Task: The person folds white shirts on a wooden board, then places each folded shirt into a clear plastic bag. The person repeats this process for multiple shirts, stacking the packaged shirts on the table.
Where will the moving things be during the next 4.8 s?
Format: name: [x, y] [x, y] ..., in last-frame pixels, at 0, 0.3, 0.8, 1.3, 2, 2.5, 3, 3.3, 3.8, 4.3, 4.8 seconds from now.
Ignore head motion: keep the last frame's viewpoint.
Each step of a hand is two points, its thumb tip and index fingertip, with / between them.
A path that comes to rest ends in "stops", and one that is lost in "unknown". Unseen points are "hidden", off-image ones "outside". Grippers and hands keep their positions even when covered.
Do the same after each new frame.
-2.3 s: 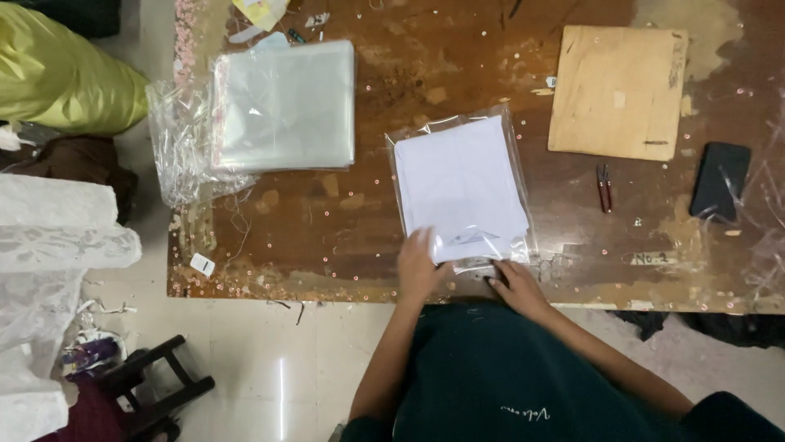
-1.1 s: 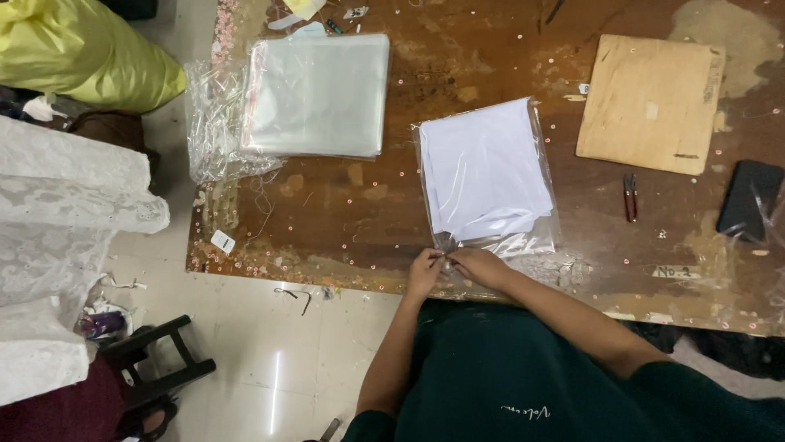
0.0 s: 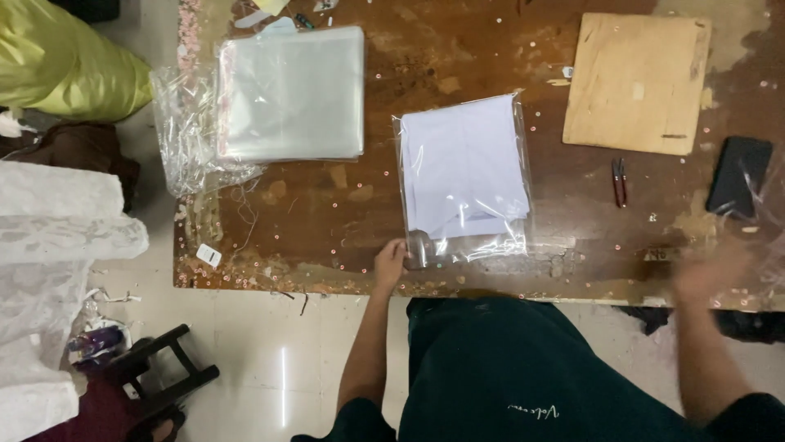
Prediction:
folded white shirt in clear plastic bag: [464, 176] [465, 174] [470, 171] [471, 176] [471, 183] [448, 228] [485, 184] [515, 160] [535, 191] [495, 218] [441, 239]
left hand: [402, 245]/[406, 241] [410, 257]/[420, 246] [417, 248]/[413, 246] [422, 232]/[413, 224] [442, 262]/[440, 234] [538, 287]/[542, 263] [496, 269]/[502, 241] [441, 210]/[444, 197] [497, 241]/[503, 222] [502, 295]/[509, 270] [475, 288]/[491, 269]
right hand: [691, 246]/[717, 240] [551, 249]/[539, 230] [537, 234]/[536, 236] [532, 222]/[538, 219] [522, 244]/[524, 213] [440, 200]/[445, 172] [509, 178]/[522, 156] [530, 229]/[548, 207] [559, 251]/[576, 240] [497, 186]/[505, 165] [401, 227]/[399, 218]

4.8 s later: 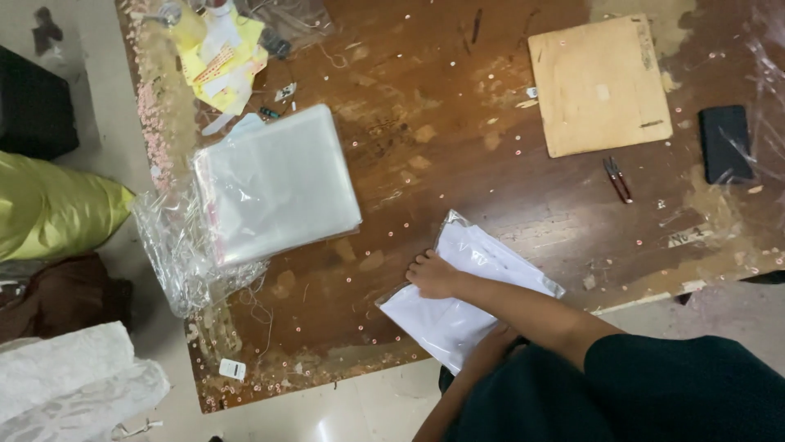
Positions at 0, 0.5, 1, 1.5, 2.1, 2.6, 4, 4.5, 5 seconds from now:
left hand: [522, 339]/[532, 315] [475, 335]/[482, 323] [465, 301]/[450, 278] [475, 298]/[455, 279] [489, 309]/[460, 302] [495, 326]/[464, 316] outside outside outside
right hand: [421, 288]/[415, 279] [489, 71]/[488, 80] [464, 278]/[461, 249] [468, 287]/[465, 257] [464, 305]/[452, 280] [464, 320]/[453, 290] outside outside outside

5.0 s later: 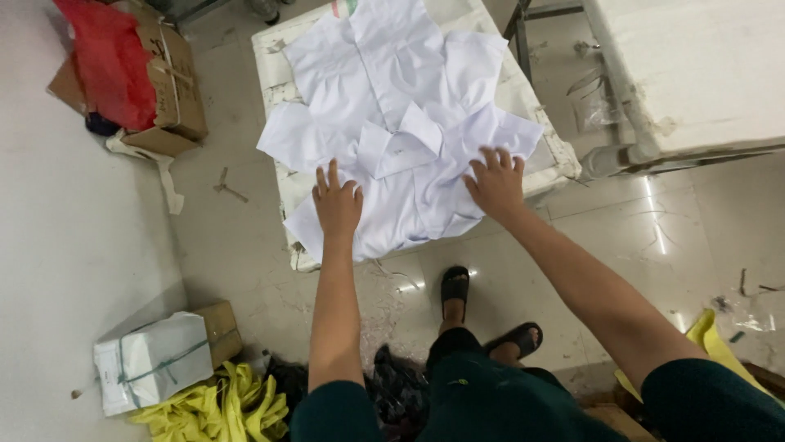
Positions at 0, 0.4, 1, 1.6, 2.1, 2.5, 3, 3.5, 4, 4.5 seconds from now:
white short-sleeved collared shirt: [386, 92] [386, 97] [471, 144] [749, 410] outside outside outside outside outside outside
left hand: [359, 192]/[353, 189] [354, 180]/[342, 162] [420, 144]/[410, 140] outside outside outside outside outside outside outside
right hand: [465, 179]/[473, 165] [452, 142]/[461, 116] [649, 161]/[665, 136] outside outside outside outside outside outside outside

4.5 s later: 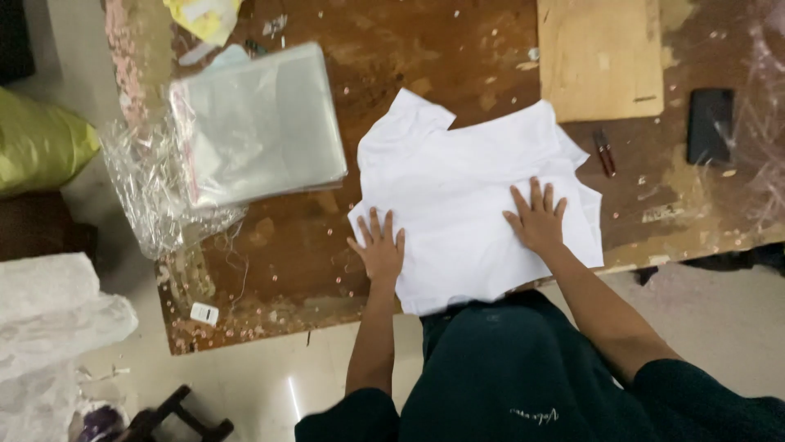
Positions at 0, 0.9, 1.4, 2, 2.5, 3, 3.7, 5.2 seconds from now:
white short-sleeved collared shirt: [472, 203] [501, 192] stops
red-handled thread snips: [604, 153] [607, 148] [614, 167] [604, 187] [596, 182] [610, 180] [618, 188] [599, 180]
left hand: [403, 230]/[390, 211] [452, 225]/[442, 205] [595, 176]/[588, 166] [593, 158]/[585, 164] [597, 157]/[589, 163] [606, 150]/[608, 131] [597, 171]/[589, 174] [578, 156]/[579, 156]
right hand: [506, 211]/[514, 189] [601, 170]/[605, 157] [635, 174]/[646, 168] [629, 190]/[635, 183] [612, 173]/[616, 178] [633, 171]/[632, 180] [641, 178]/[642, 185] [616, 173]/[627, 173]

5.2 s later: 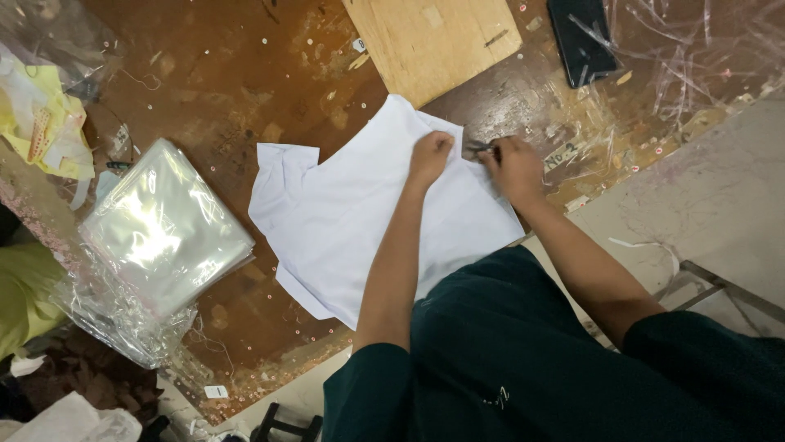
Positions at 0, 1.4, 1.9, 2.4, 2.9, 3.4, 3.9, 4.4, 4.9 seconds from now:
white short-sleeved collared shirt: [378, 215] [378, 215] [378, 215] [378, 215] [378, 215] [378, 215] [404, 218] [406, 228] [389, 214]
red-handled thread snips: [486, 147] hidden [564, 81] stops
square wooden folding board: [432, 25] [410, 26] [422, 123] [369, 213] [347, 243] [348, 234] stops
left hand: [446, 142]/[449, 138] [340, 301]/[325, 295] [339, 275]/[320, 263] [296, 321]/[295, 306] [316, 320]/[306, 313] [320, 319]/[311, 314] [391, 350]/[381, 345] [392, 354]/[386, 340] [368, 307]/[361, 291]
right hand: [481, 154]/[495, 145] outside [480, 117]/[477, 113] [368, 177]/[373, 171] [371, 249]/[367, 227] [460, 276]/[461, 257] [517, 246]/[536, 236] [514, 232]/[523, 218] [439, 274]/[440, 248]

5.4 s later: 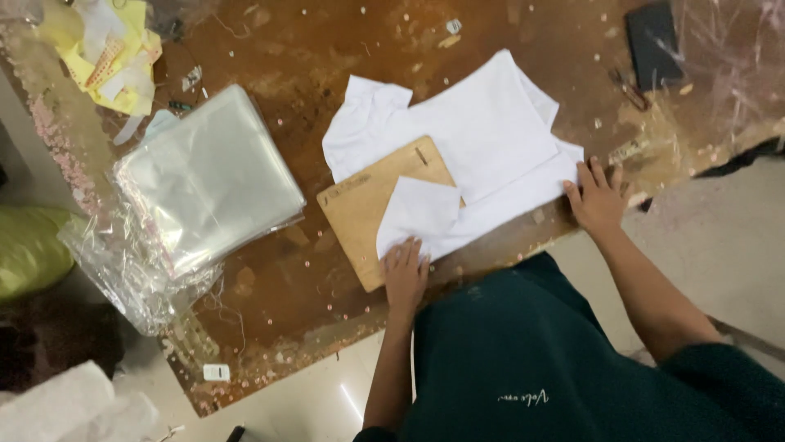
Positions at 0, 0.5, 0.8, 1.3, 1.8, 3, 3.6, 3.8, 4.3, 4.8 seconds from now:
white short-sleeved collared shirt: [460, 160] [446, 139] [446, 146] [453, 186] [458, 193] [475, 177] [411, 228] [406, 227] [394, 240] [430, 217]
square wooden folding board: [390, 211] [390, 211] [390, 211] [390, 211] [390, 211] [390, 211] [390, 211] [390, 211] [375, 206] [431, 192]
left hand: [427, 256]/[420, 239] [351, 110]/[324, 101] [358, 125]/[346, 129] [405, 238]/[406, 216] [426, 210]/[415, 193] [581, 186]/[576, 163] [397, 273]/[402, 273] [405, 279]/[403, 284] [380, 297]/[377, 304] [467, 284]/[455, 271]
right hand: [566, 181]/[580, 163] [485, 76]/[480, 54] [500, 85]/[499, 78] [534, 131]/[535, 130] [522, 113]/[526, 92] [525, 84]/[518, 77] [361, 178]/[358, 171] [369, 168]/[363, 154] [387, 174]/[377, 165] [480, 139]/[464, 141]

